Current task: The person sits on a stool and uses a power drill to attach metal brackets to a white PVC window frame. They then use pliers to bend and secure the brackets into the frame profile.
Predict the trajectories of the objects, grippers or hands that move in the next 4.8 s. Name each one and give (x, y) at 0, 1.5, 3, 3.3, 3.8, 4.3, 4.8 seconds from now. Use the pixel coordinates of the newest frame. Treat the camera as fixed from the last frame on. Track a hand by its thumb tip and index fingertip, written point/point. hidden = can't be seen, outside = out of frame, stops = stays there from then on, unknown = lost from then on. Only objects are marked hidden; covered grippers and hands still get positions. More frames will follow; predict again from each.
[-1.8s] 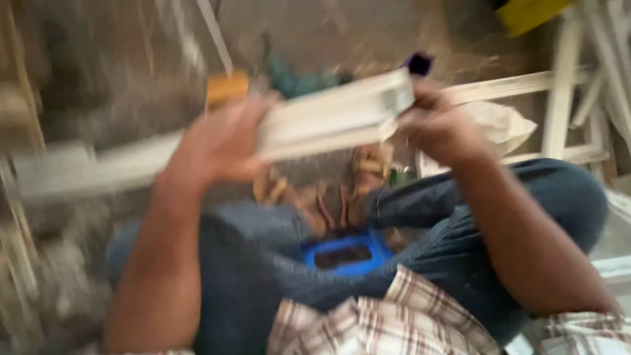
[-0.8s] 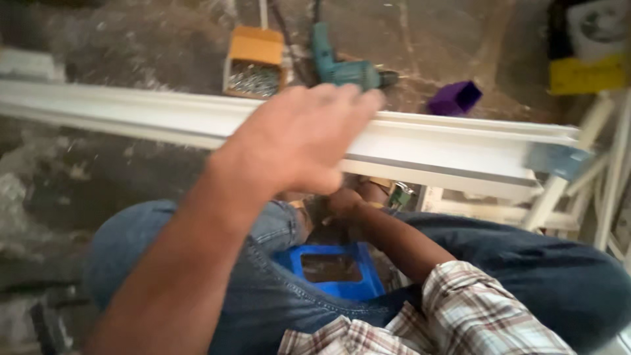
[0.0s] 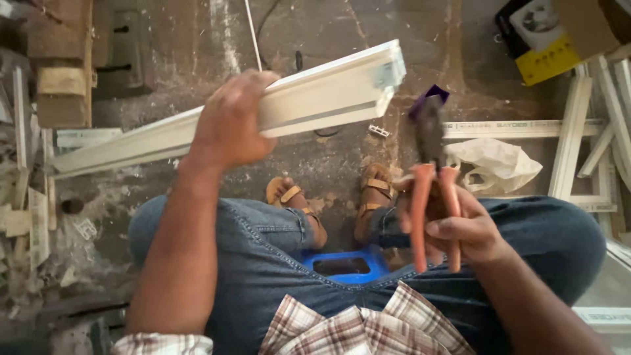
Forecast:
white PVC profile with metal brackets: (264, 111) (271, 153) (220, 157) (219, 156) (214, 158) (213, 160) (219, 161)
orange-handled pliers: (432, 173) (399, 202) (435, 202) (422, 223) (434, 208) (440, 203) (450, 203)
left hand: (274, 129)/(273, 79) (289, 176)/(287, 124) (290, 164)/(303, 128) (288, 169)/(303, 126) (288, 167)/(306, 127) (292, 171)/(309, 128) (294, 166)/(310, 129)
right hand: (432, 233)/(400, 186) (400, 257)/(368, 224) (458, 262)/(414, 244) (438, 281)/(384, 246) (444, 270)/(395, 235) (450, 263)/(412, 234) (471, 261)/(432, 240)

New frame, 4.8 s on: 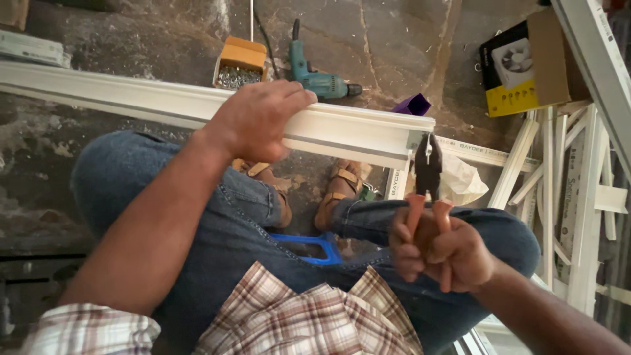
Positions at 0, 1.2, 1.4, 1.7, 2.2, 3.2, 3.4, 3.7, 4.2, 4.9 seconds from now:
white PVC profile with metal brackets: (202, 108) (221, 109) (217, 109) (283, 121) (277, 122) (270, 123) (273, 123) (270, 127) (278, 119) (216, 101)
orange-handled pliers: (428, 202) (379, 202) (375, 201) (362, 194) (381, 197) (379, 194) (378, 197) (372, 199) (394, 203) (384, 198)
left hand: (284, 135)/(311, 100) (286, 140)/(315, 99) (284, 142)/(313, 99) (283, 145)/(306, 96) (263, 137)/(291, 95) (263, 143)/(295, 102) (267, 143)/(296, 104) (267, 145)/(293, 107) (270, 135)/(300, 100) (285, 139)/(311, 88)
right hand: (438, 257)/(406, 233) (376, 224)/(362, 207) (372, 222)/(357, 210) (360, 222)/(343, 201) (378, 242)/(353, 218) (382, 243)/(357, 214) (375, 251)/(356, 223) (363, 253)/(348, 221) (403, 255)/(361, 218) (382, 218)/(361, 202)

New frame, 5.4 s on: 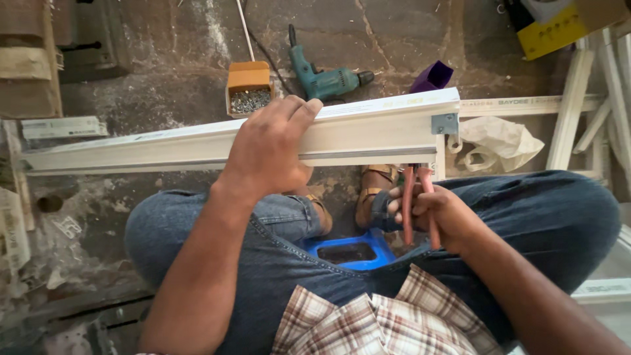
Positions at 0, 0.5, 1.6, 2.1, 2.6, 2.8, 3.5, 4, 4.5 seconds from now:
white PVC profile with metal brackets: (232, 143) (223, 143) (87, 5) (245, 126) (314, 178) (381, 130) (378, 138) (275, 88) (237, 54)
orange-handled pliers: (418, 187) (507, 158) (454, 155) (419, 178) (455, 176) (532, 167) (550, 148) (446, 136) (396, 157)
left hand: (302, 158)/(316, 103) (307, 152)/(322, 98) (141, 38)/outside unknown
right hand: (419, 208)/(396, 193) (457, 184)/(471, 168) (441, 182)/(436, 169) (412, 160)/(398, 175) (493, 137)/(472, 143) (591, 121)/(565, 104) (527, 131)/(515, 122) (421, 148)/(420, 134) (384, 176)/(368, 161)

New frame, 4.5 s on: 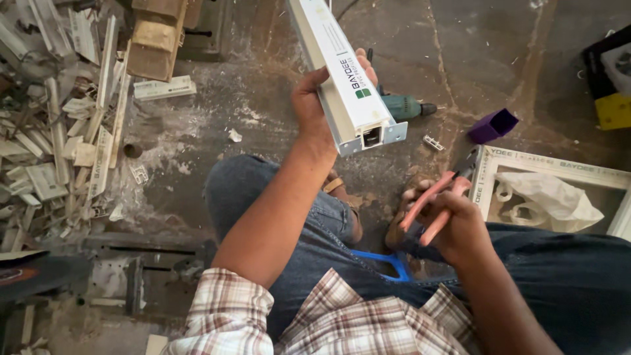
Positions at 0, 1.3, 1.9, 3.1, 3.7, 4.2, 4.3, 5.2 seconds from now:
white PVC profile with metal brackets: (340, 64) (370, 124) (390, 143) (399, 158) (420, 136) (322, 70) (293, 62) (312, 76)
orange-handled pliers: (452, 185) (466, 215) (470, 202) (459, 192) (484, 171) (473, 187) (469, 188) (440, 197)
left hand: (325, 69)/(360, 53) (372, 114)/(375, 111) (383, 123)/(370, 109) (395, 154)/(375, 137) (414, 108)/(394, 103) (262, 40)/(321, 27) (239, 37)/(305, 25) (277, 65)/(324, 49)
right hand: (436, 199)/(423, 183) (459, 245)/(446, 216) (461, 227)/(447, 208) (453, 224)/(433, 203) (488, 183)/(466, 166) (473, 219)/(461, 184) (466, 219)/(454, 188) (428, 225)/(418, 201)

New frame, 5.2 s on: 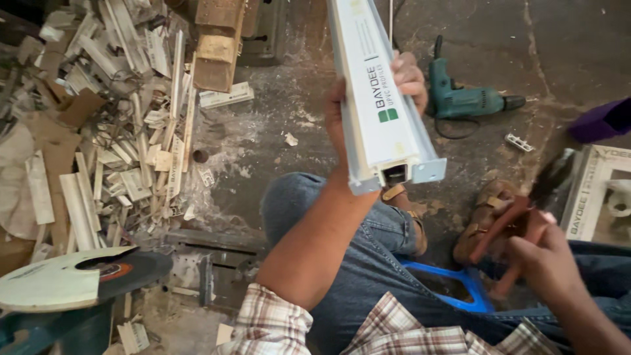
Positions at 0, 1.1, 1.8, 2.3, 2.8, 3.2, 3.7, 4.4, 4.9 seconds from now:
white PVC profile with metal brackets: (377, 89) (444, 154) (460, 162) (460, 163) (463, 165) (510, 141) (485, 114) (470, 101) (452, 108)
orange-handled pliers: (530, 212) outside (624, 165) (627, 186) (608, 201) outside (566, 199) (558, 188) (538, 194)
left hand: (338, 79)/(392, 57) (439, 140)/(471, 143) (451, 144)/(484, 160) (457, 143)/(478, 166) (455, 141)/(486, 154) (459, 97)/(517, 90) (452, 94)/(501, 81) (450, 92)/(492, 84) (430, 92)/(478, 87)
right hand: (513, 245)/(499, 215) (609, 200)/(575, 175) (602, 209)/(568, 172) (606, 204)/(583, 156) (592, 205)/(569, 174) (591, 231)/(581, 201) (559, 233)/(536, 190) (546, 211)/(532, 181) (539, 215)/(526, 199)

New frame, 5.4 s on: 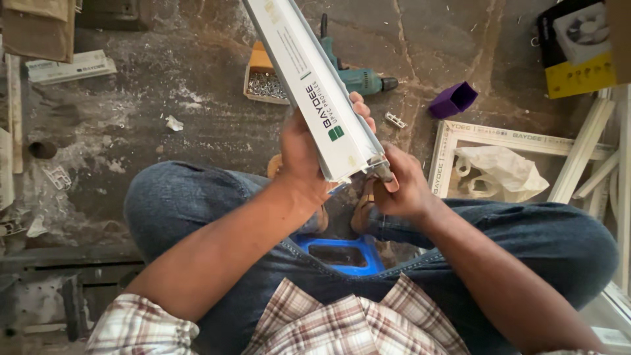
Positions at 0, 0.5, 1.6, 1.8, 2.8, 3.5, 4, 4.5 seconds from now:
white PVC profile with metal brackets: (311, 84) (294, 62) (278, 81) (279, 78) (248, 50) (263, 48) (332, 46) (345, 101)
orange-handled pliers: (385, 176) (374, 165) hidden hidden hidden (341, 198) (380, 211) (524, 169)
left hand: (313, 90)/(344, 89) (293, 78)/(332, 76) (296, 95)/(319, 94) (296, 95)/(324, 94) (236, 50)/(278, 33) (223, 46)/(282, 9) (312, 53)/(336, 37) (368, 115)/(378, 115)
right hand: (381, 181)/(368, 159) (373, 183)/(360, 162) (355, 219)/(366, 202) (355, 221)/(363, 217) (360, 227)/(371, 223) (352, 219)/(346, 206) (386, 239)/(364, 234) (521, 179)/(513, 156)

